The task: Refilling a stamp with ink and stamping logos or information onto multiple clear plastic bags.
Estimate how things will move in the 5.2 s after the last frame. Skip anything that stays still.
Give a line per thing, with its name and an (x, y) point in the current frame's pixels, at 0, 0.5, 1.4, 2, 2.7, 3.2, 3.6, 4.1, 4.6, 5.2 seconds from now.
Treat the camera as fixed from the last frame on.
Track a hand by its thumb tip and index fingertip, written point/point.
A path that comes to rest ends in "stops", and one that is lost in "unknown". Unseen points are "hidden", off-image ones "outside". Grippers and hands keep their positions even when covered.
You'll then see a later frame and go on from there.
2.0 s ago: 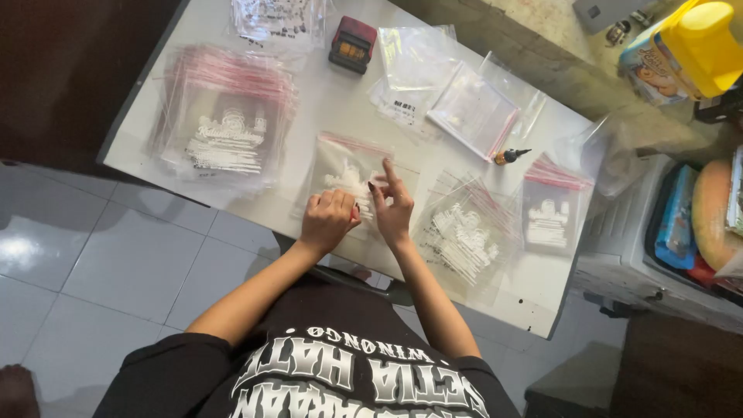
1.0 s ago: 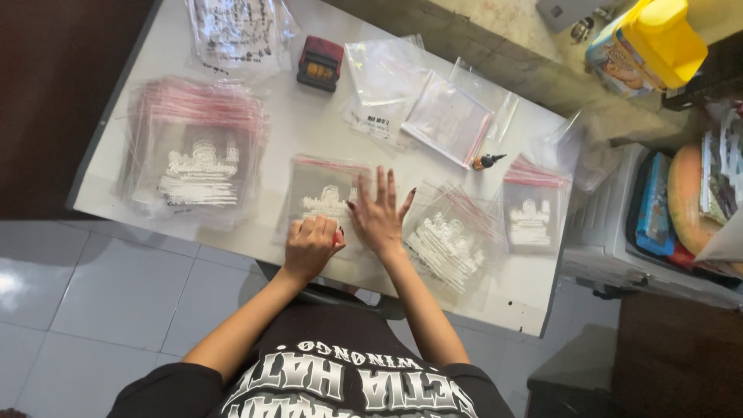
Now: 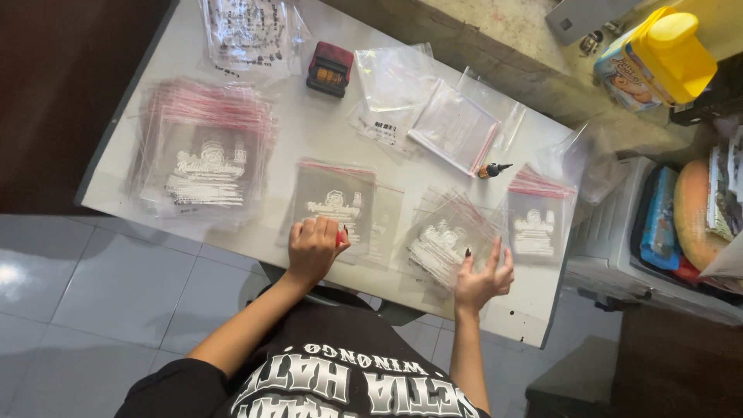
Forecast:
clear printed plastic bag: (333, 206) (336, 208) (447, 238) hidden hidden hidden hidden hidden hidden hidden
clear printed plastic bag: hidden hidden (331, 204) (331, 204) (331, 204) (333, 207) (334, 208) (448, 238) hidden hidden
right hand: (467, 253)/(496, 236) (353, 207)/(354, 193) (461, 254)/(518, 232) (353, 204)/(355, 182) (355, 182)/(362, 164) (354, 181)/(366, 168) (364, 186)/(371, 162) (463, 230)/(477, 222) (424, 211)/(436, 193) (342, 205)/(379, 168)

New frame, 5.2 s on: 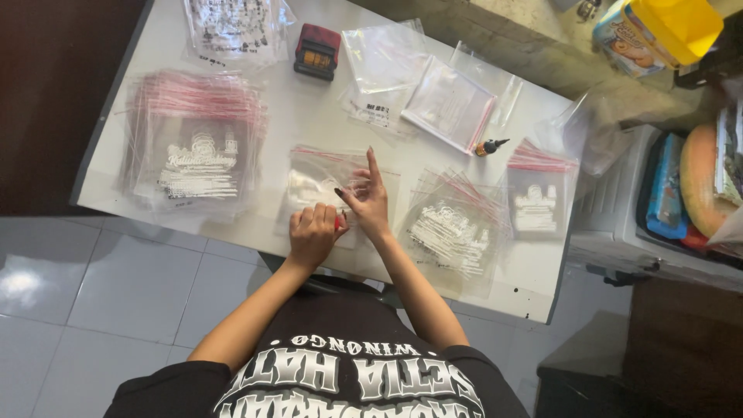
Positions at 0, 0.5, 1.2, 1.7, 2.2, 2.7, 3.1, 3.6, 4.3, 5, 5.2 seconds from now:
red hand stamp: (337, 222) (343, 214) (327, 207) (322, 205) (317, 203) (274, 215) (273, 225) (293, 213) (332, 216) (339, 209) (332, 190)
clear printed plastic bag: (325, 193) (330, 192) (442, 217) hidden hidden hidden hidden hidden hidden hidden hidden
clear printed plastic bag: hidden hidden (319, 186) (319, 186) (321, 187) (338, 193) (344, 189) (361, 191) (450, 228) hidden hidden
clear printed plastic bag: hidden hidden hidden hidden hidden hidden hidden hidden (330, 194) (330, 194) (356, 197)
left hand: (341, 213)/(328, 217) (342, 208)/(334, 207) (330, 199)/(320, 200) (321, 201)/(320, 208) (320, 195)/(307, 194) (286, 208)/(267, 209) (285, 218)/(266, 217) (307, 208)/(288, 209) (334, 212)/(329, 206) (338, 203)/(335, 201) (338, 183)/(326, 183)
right hand: (335, 191)/(371, 151) (338, 187)/(360, 151) (448, 206)/(501, 182) (342, 181)/(347, 154) (326, 186)/(347, 153) (355, 176)/(366, 163) (363, 173)/(369, 164) (405, 175)/(417, 151) (489, 240)/(507, 223) (359, 185)/(374, 161) (376, 188)/(392, 168)

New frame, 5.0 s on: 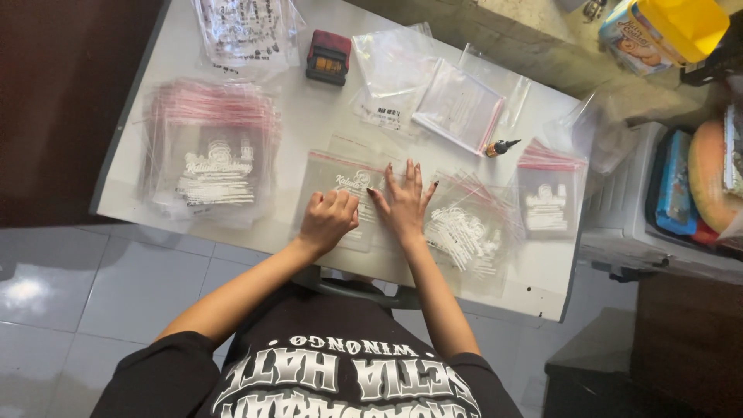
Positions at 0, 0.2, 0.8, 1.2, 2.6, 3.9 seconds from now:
red hand stamp: (351, 215) (344, 196) (372, 233) hidden hidden (324, 219)
clear printed plastic bag: (342, 197) (367, 202) (476, 224) hidden hidden hidden
clear printed plastic bag: hidden hidden (349, 197) (349, 197) (349, 197) (448, 223)
left hand: (350, 208)/(346, 206) (350, 189)/(338, 189) (372, 224)/(367, 226) (363, 226)/(361, 231) (321, 208)/(321, 211) (327, 212)/(317, 210)
right hand: (370, 190)/(385, 166) (387, 194)/(403, 173) (484, 221)/(531, 210) (379, 195)/(396, 171) (364, 189)/(371, 166) (473, 216)/(511, 199)

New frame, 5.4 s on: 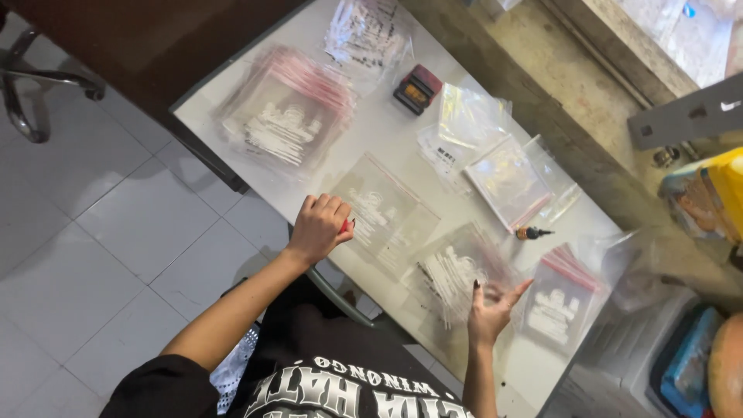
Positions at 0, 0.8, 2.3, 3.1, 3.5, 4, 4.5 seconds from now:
red hand stamp: (345, 225) (349, 237) hidden (355, 235) (335, 226) (311, 214) (287, 203)
clear printed plastic bag: (371, 207) (371, 207) (365, 209) (448, 271) hidden hidden hidden
left hand: (349, 220)/(341, 212) (351, 229)/(345, 229) (347, 226)/(344, 223) (360, 233)/(352, 226) (381, 254)/(376, 260) (379, 256)/(374, 258) (300, 201)/(284, 195)
right hand: (479, 288)/(534, 282) (385, 232)/(401, 212) (386, 231)/(403, 207) (472, 279)/(524, 274) (473, 295)/(519, 288) (411, 264)/(432, 244) (357, 248)/(387, 218)

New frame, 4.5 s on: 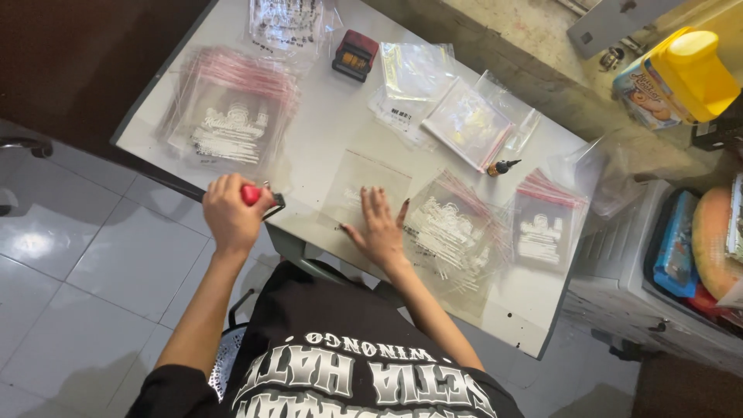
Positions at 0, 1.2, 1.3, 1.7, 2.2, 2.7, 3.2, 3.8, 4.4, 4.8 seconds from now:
red hand stamp: (258, 199) (323, 140) stops
bunch of clear printed bags: (367, 195) (394, 209) (374, 215) (365, 221) (363, 221) (361, 226) (357, 225) (360, 229) (356, 229) (354, 227)
left hand: (269, 193)/(251, 191) (358, 166)/(343, 146) (340, 193)/(333, 177) (333, 216)/(338, 197) (327, 191)/(341, 201) (340, 214)/(339, 203) (340, 210)/(338, 206) (332, 204)/(336, 204) (340, 213)/(338, 209) (342, 214)/(336, 215)
right hand: (340, 223)/(361, 186) (382, 241)/(394, 220) (368, 248)/(374, 227) (446, 231)/(469, 212) (369, 237)/(373, 214) (433, 229)/(441, 210) (354, 249)/(358, 221) (394, 239)/(393, 216) (429, 231)/(439, 214) (345, 247)/(353, 216)

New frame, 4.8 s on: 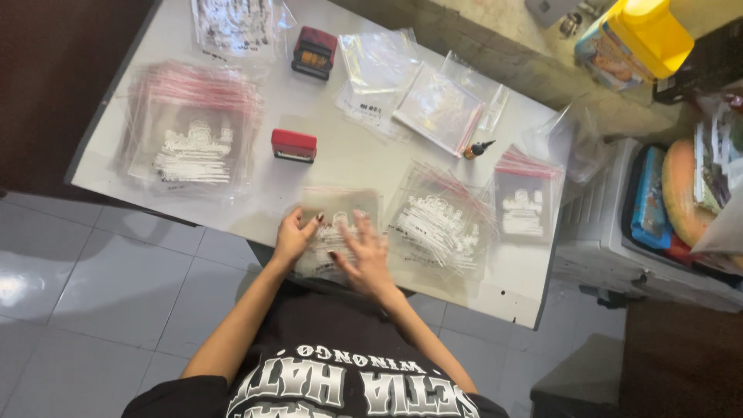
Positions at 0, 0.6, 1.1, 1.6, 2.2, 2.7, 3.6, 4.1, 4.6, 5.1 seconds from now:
bunch of clear printed bags: (338, 233) (342, 234) (340, 233) (340, 235) (340, 234) (340, 235) (339, 229) (340, 233) (351, 224) (250, 159)
left hand: (325, 220)/(320, 222) (312, 209)/(317, 221) (321, 221)/(320, 217) (327, 224)/(322, 219) (309, 203)/(319, 215) (328, 225)/(319, 218) (292, 198)/(308, 203) (321, 216)/(316, 209) (331, 209)/(327, 196) (217, 152)/(217, 139)
right hand: (332, 254)/(336, 221) (328, 259)/(324, 233) (415, 232)/(420, 209) (378, 237)/(399, 210) (347, 245)/(352, 216) (386, 190)/(386, 164) (376, 186)/(378, 181) (388, 192)/(403, 164) (462, 244)/(484, 236) (452, 237)/(476, 227)

